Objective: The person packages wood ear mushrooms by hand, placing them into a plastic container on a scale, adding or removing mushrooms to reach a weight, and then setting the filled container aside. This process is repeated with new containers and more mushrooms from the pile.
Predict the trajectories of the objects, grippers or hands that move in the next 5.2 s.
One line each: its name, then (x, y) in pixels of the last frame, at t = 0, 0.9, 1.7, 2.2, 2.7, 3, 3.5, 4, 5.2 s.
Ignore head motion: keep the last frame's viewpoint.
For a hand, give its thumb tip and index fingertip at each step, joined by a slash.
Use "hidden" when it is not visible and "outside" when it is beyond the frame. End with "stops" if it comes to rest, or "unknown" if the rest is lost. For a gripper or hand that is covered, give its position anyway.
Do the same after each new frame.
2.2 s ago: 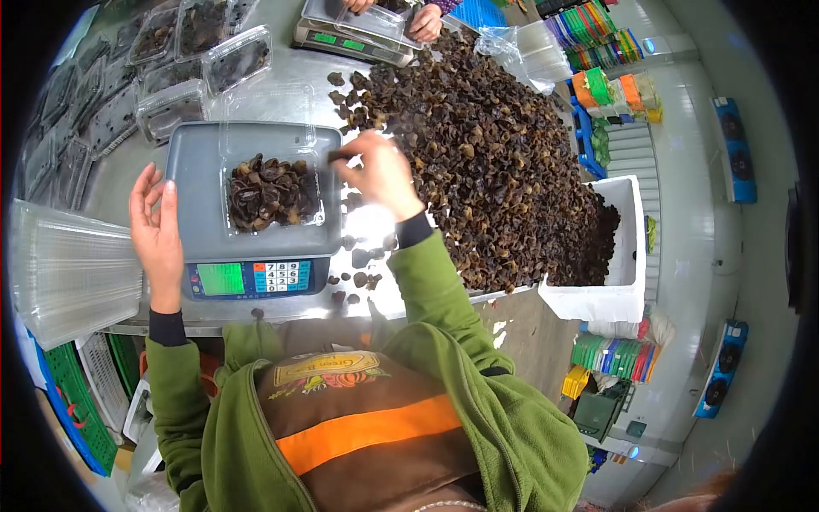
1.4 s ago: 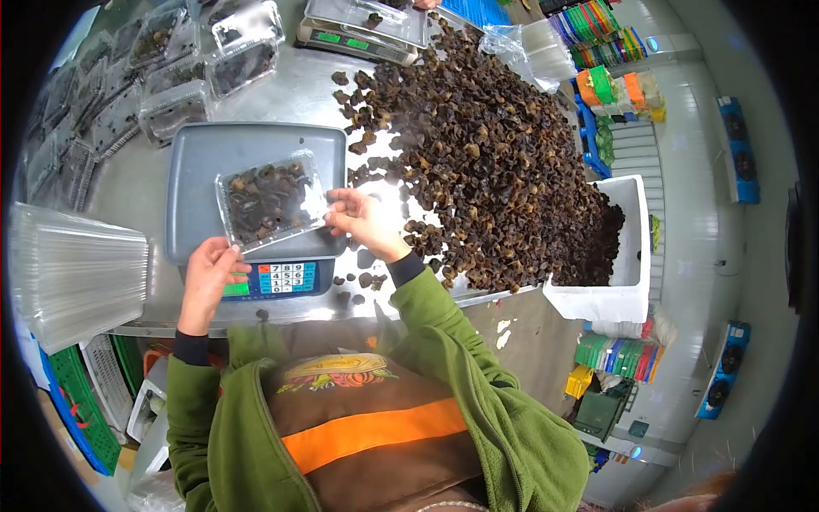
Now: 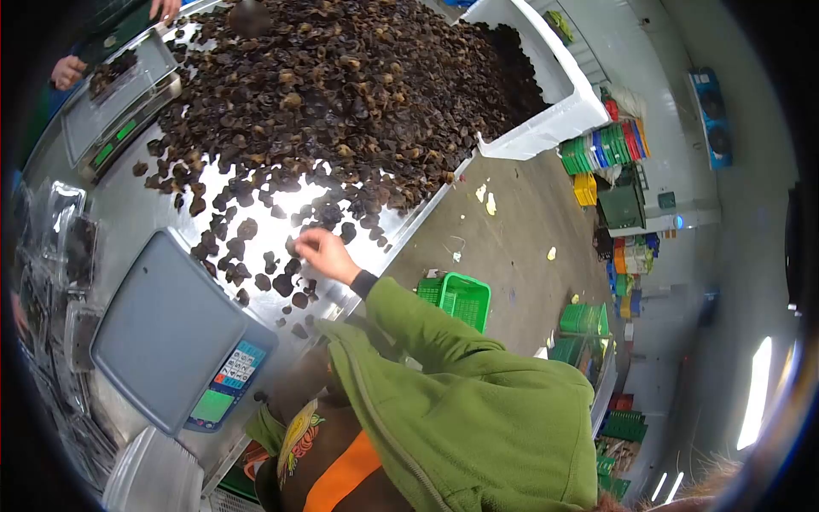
clear plastic clamshell container: hidden hidden (161, 327) (170, 333) (170, 337) (170, 337) (170, 338) (183, 317) hidden

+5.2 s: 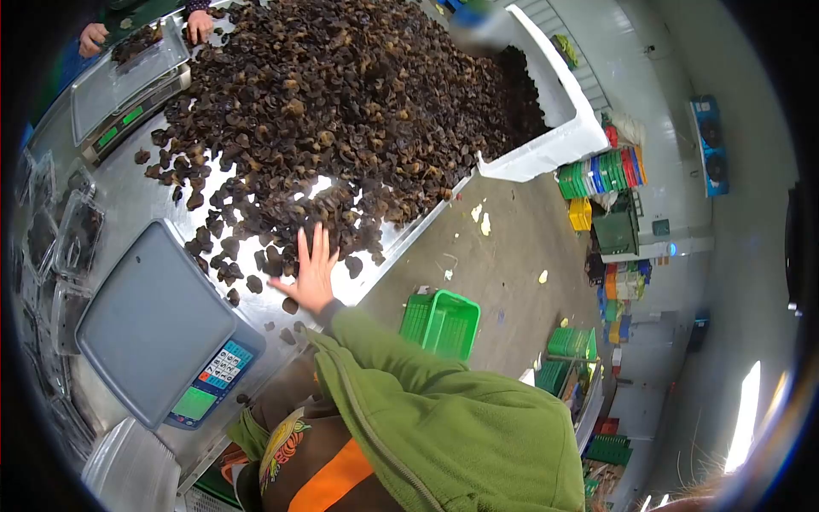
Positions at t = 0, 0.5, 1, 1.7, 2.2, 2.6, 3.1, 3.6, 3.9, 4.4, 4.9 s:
handful of wood ear mushrooms: hidden hidden (278, 177) (157, 295) (146, 320) (152, 322) (152, 322) (152, 322) (152, 322) (151, 321) hidden

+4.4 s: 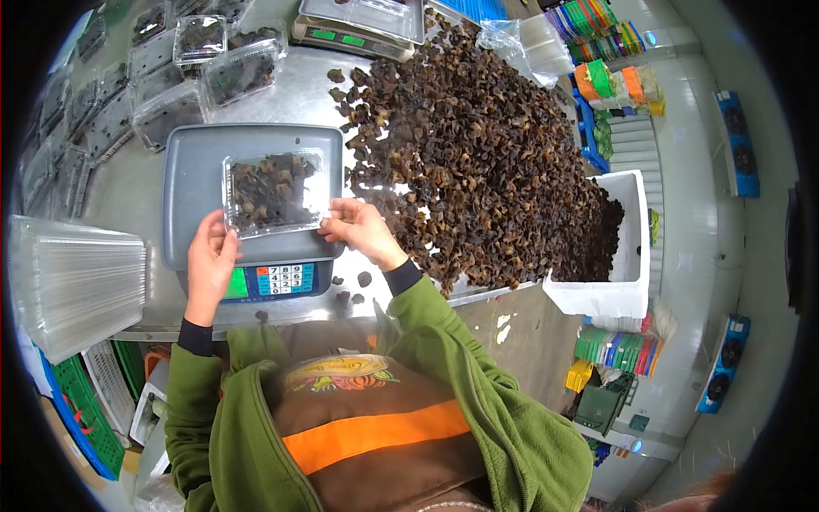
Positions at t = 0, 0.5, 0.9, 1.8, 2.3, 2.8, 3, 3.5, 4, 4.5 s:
clear plastic clamshell container: (274, 193) (116, 29) hidden hidden hidden hidden hidden hidden hidden hidden
clear plastic clamshell container: hidden hidden hidden hidden (276, 204) (305, 209) (293, 206) (276, 200) (278, 202) (285, 205)
handful of wood ear mushrooms: (270, 191) (121, 29) hidden hidden hidden hidden hidden hidden hidden hidden
handful of wood ear mushrooms: hidden hidden hidden hidden hidden (442, 215) (441, 199) (270, 201) (287, 202) (289, 210)
left hand: (230, 232)/(226, 213) (77, 116)/(91, 107) (47, 307)/(45, 298) unknown
right hand: (324, 222)/(324, 204) (269, 136)/(274, 105) (419, 209)/(418, 202) unknown

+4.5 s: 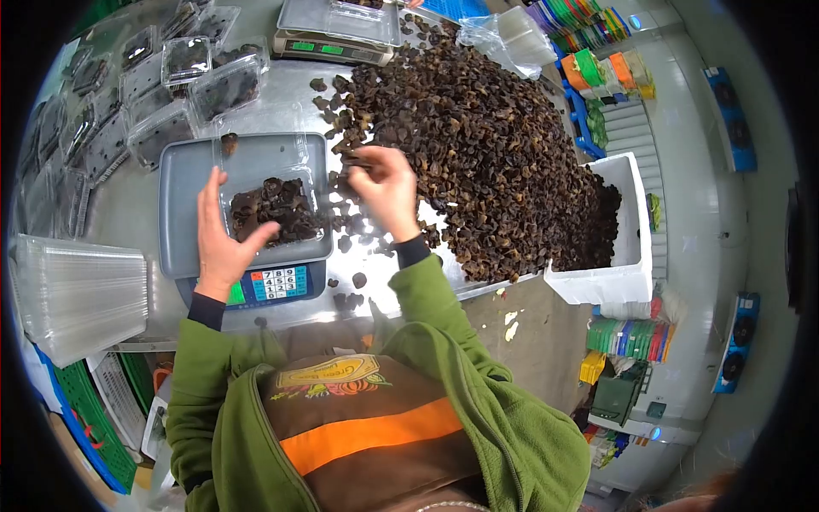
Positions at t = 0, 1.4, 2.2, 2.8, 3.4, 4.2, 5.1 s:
clear plastic clamshell container: (274, 210) (274, 210) (274, 210) (269, 210) (271, 211) (269, 212) (95, 89)
handful of wood ear mushrooms: (273, 211) (284, 212) (267, 211) (267, 211) (267, 212) (265, 213) (88, 87)
left hand: (268, 223)/(215, 167) (277, 200)/(274, 184) (145, 197)/(131, 188) (172, 211)/(215, 223) (217, 245)/(217, 234) (254, 291)/(255, 288) (48, 202)/(50, 182)
right hand: (356, 173)/(359, 156) (344, 180)/(343, 174) (371, 147)/(377, 134) (335, 92)/(302, 122) (330, 198)/(325, 192) (326, 198)/(324, 175) (258, 157)/(259, 134)

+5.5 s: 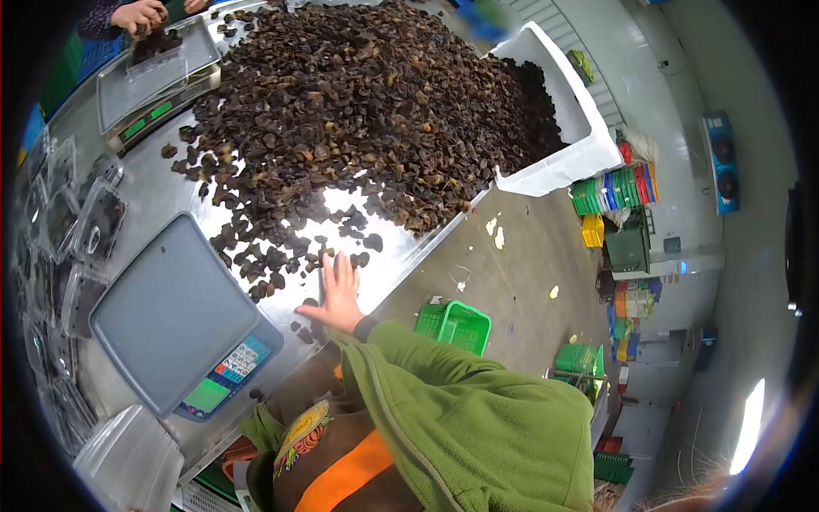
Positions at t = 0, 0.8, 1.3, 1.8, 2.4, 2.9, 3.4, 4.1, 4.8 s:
handful of wood ear mushrooms: hidden hidden (301, 200) (170, 304) (186, 309) (186, 309) (186, 309) (186, 309) (185, 316)

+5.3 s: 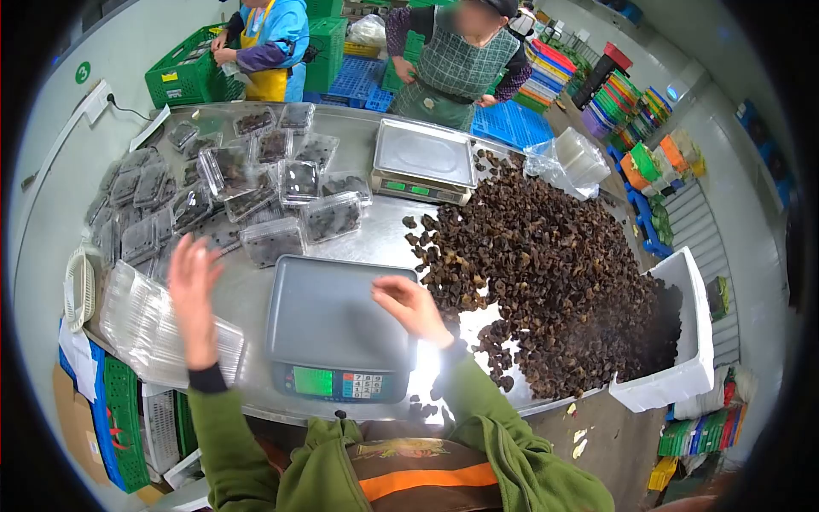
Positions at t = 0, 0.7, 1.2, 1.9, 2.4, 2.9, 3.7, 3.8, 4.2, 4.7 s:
clear plastic clamshell container: hidden hidden hidden hidden (135, 326) (344, 294) (372, 306) stops
handful of wood ear mushrooms: hidden hidden hidden (454, 303) (453, 305) (491, 280) (370, 307) (373, 301) (373, 308) (373, 308)

